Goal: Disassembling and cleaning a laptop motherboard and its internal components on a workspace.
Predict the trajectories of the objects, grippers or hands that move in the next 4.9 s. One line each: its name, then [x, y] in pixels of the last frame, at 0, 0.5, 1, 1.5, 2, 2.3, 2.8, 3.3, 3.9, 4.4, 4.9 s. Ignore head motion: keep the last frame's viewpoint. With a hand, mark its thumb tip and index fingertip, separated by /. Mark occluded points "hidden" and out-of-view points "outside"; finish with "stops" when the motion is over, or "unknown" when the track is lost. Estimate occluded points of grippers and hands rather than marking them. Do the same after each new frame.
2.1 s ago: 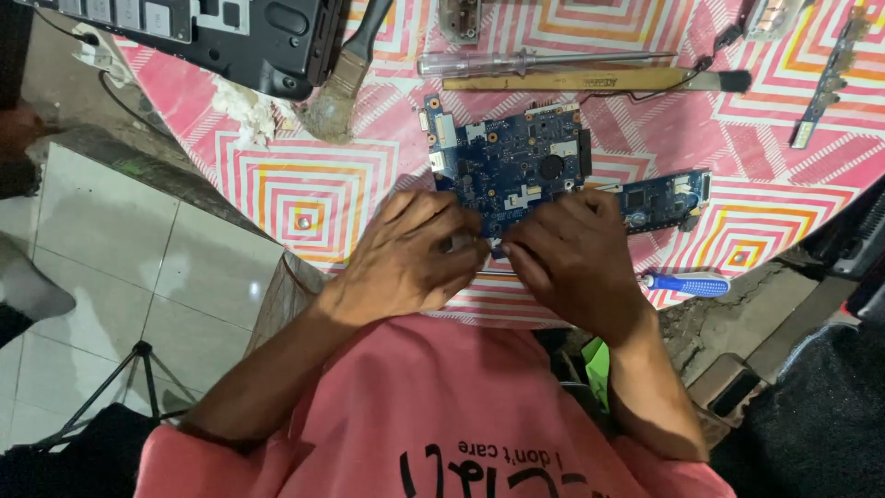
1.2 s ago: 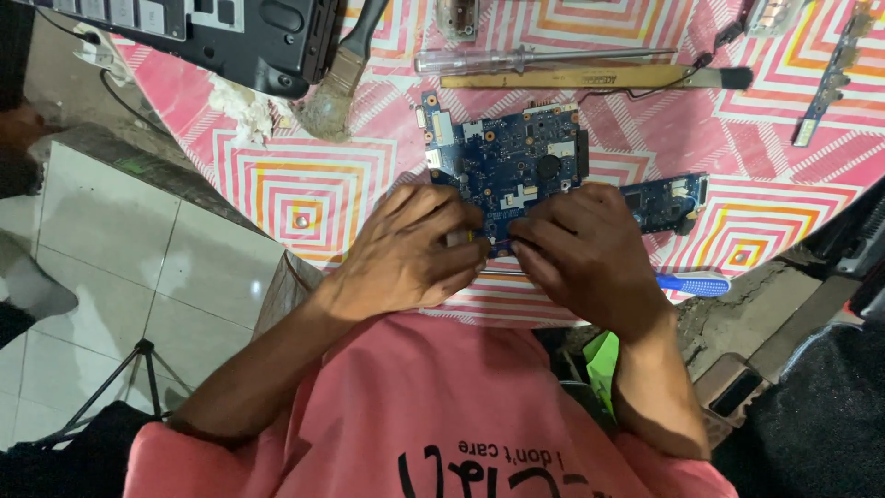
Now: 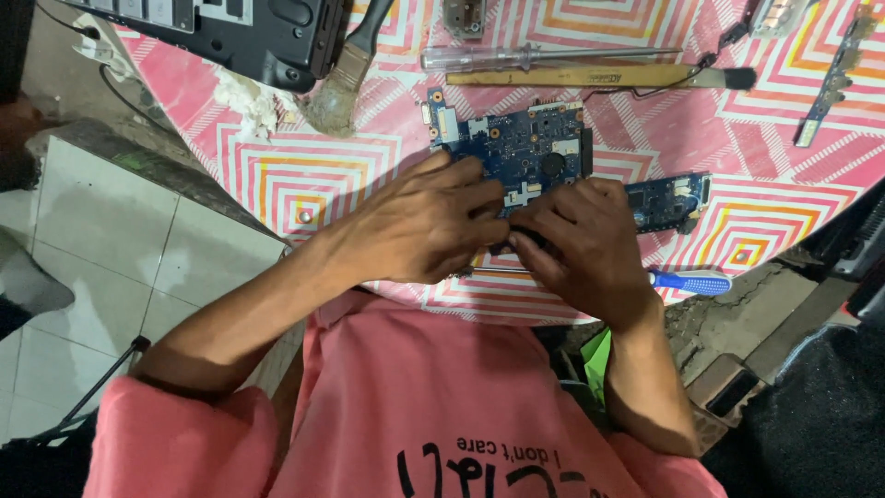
left hand: [489, 239]/[480, 245] [482, 245]/[479, 248] [480, 251]/[476, 246] [479, 248]/[487, 241] [479, 248]/[487, 241] [483, 248]/[484, 242] [482, 252]/[479, 244] [481, 253]/[487, 241] [487, 239]/[481, 226] stops

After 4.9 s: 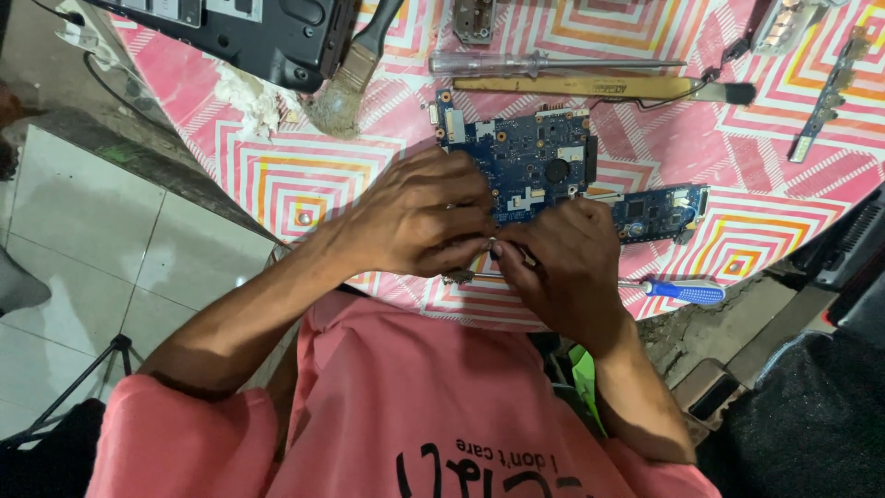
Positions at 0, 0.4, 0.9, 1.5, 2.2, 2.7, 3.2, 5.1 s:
blue laptop motherboard: [536, 180] [536, 179] [537, 180] [536, 180] [540, 182] [540, 183] [540, 181] [513, 161]
left hand: [496, 245]/[480, 228] [480, 240]/[481, 234] [479, 252]/[485, 239] [482, 249]/[486, 235] [484, 242]/[482, 232] [485, 244]/[483, 236] [488, 238]/[479, 235] [307, 452]/[332, 417]
right hand: [499, 239]/[500, 232] [497, 246]/[505, 241] [491, 244]/[503, 241] [492, 250]/[497, 239] [489, 244]/[497, 236] [500, 251]/[510, 242] [494, 239]/[505, 235] outside/[602, 466]

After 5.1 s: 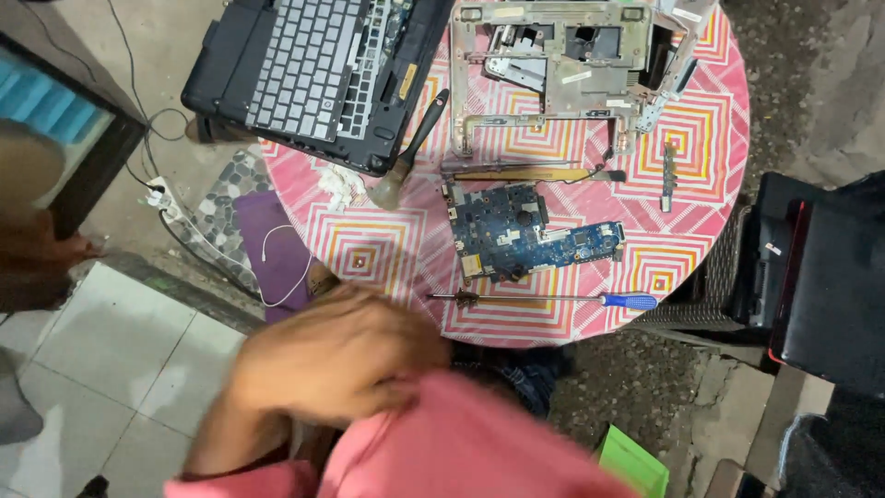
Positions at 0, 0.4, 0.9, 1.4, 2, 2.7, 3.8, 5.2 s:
blue laptop motherboard: [519, 238] [519, 238] [512, 244] [519, 243] [546, 256] [551, 259] [545, 247] [646, 256]
thin wooden brush and clear-handled screwdriver: [531, 170] [531, 170] [531, 170] [531, 170] [563, 180] [544, 187] [551, 161] [464, 204]
left hand: [414, 400]/[430, 371] [405, 252]/[399, 248] [421, 248]/[415, 245] [434, 242]/[426, 242] [529, 203]/[532, 176] [563, 200]/[568, 187] [556, 184]/[577, 165] [484, 225]/[491, 212]
right hand: outside/[628, 474] [613, 325]/[619, 297] [610, 278]/[618, 267] [607, 264]/[623, 240] [632, 250]/[644, 236] [627, 250]/[639, 243] [570, 224]/[588, 202] [686, 253]/[701, 264]

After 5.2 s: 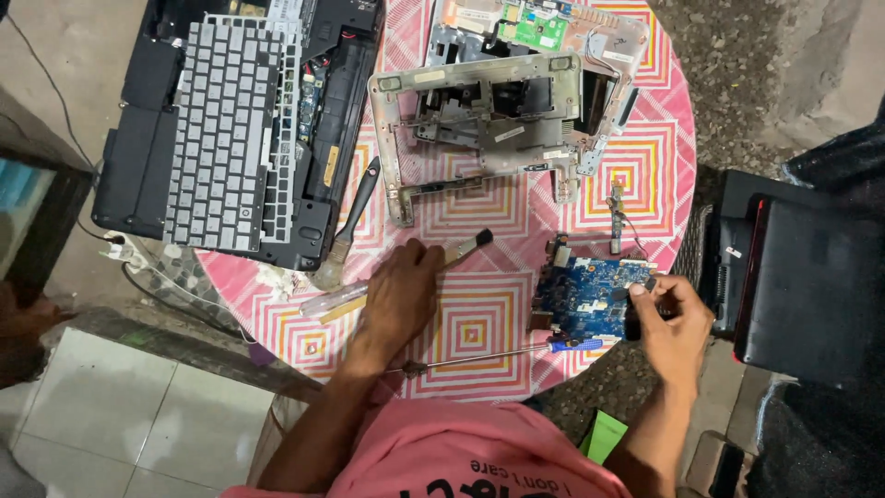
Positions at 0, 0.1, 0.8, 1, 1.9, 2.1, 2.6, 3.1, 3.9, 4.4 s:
blue laptop motherboard: [592, 296] [587, 296] [592, 292] [598, 290] [628, 292] [628, 290] [631, 304] [599, 297] [534, 294] [500, 333]
gray laptop chassis frame: [481, 133] [481, 133] [481, 133] [481, 133] [480, 123] [480, 123] [493, 192] [485, 243] stops
thin wooden brush and clear-handled screwdriver: [398, 277] [400, 277] [388, 303] [385, 312] [373, 298] stops
left hand: [429, 280]/[435, 265] [431, 278]/[438, 263] [422, 310]/[428, 303] [407, 325]/[427, 310] [454, 185]/[457, 172] [454, 185]/[463, 172] [455, 252]/[465, 240] [460, 294]/[460, 289] [481, 312]/[484, 307] [443, 347]/[440, 351]
right hand: [634, 285]/[648, 295] [628, 286]/[644, 295] [640, 288]/[649, 288] [643, 284]/[654, 284] [681, 292]/[692, 298] [678, 291]/[691, 292] [688, 303]/[700, 305] [643, 290]/[654, 291] [572, 292]/[588, 297] [548, 349]/[549, 323]

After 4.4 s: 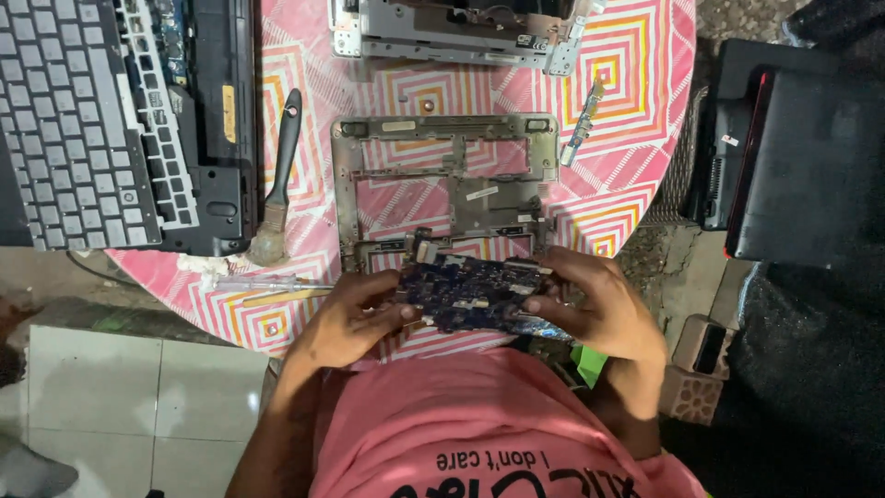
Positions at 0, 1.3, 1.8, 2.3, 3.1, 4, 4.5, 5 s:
blue laptop motherboard: [473, 292] [418, 227] [437, 165] [431, 197] [440, 194] [425, 209] [427, 208] [447, 212]
gray laptop chassis frame: [448, 191] [448, 191] [448, 191] [448, 191] [448, 191] [434, 180] [432, 182] [441, 188]
left hand: [409, 316]/[407, 320] [339, 262]/[353, 250] [359, 220]/[353, 228] [370, 234]/[368, 232] [358, 226]/[352, 191] [313, 232]/[322, 225] [324, 235]/[325, 223] [323, 239]/[324, 226]
right hand: [529, 305]/[528, 275] [587, 194]/[581, 192] [601, 195]/[590, 199] [568, 209]/[567, 194] [594, 207]/[586, 189] [554, 219]/[548, 198] [560, 219]/[554, 197] [586, 229]/[577, 208]

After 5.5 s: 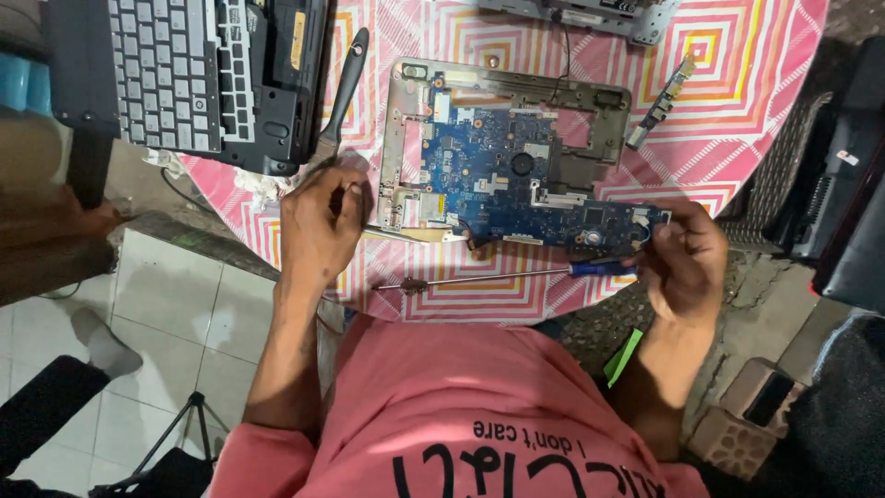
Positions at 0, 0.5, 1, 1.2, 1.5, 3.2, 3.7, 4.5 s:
blue laptop motherboard: [514, 184] [534, 188] [484, 146] [484, 142] [479, 143] [401, 72] [416, 81] [477, 97]
gray laptop chassis frame: [505, 152] [657, 260] stops
left hand: [352, 190]/[365, 182] [362, 203]/[367, 189] [407, 179]/[398, 138] [401, 173]/[394, 153] [394, 172]/[382, 177] [328, 141]/[299, 109] [348, 139]/[330, 118] [406, 157]/[383, 109]
right hand: [667, 228]/[661, 205] [680, 241]/[679, 214] [633, 245]/[640, 219] [638, 246]/[639, 215] [672, 248]/[620, 214] unknown

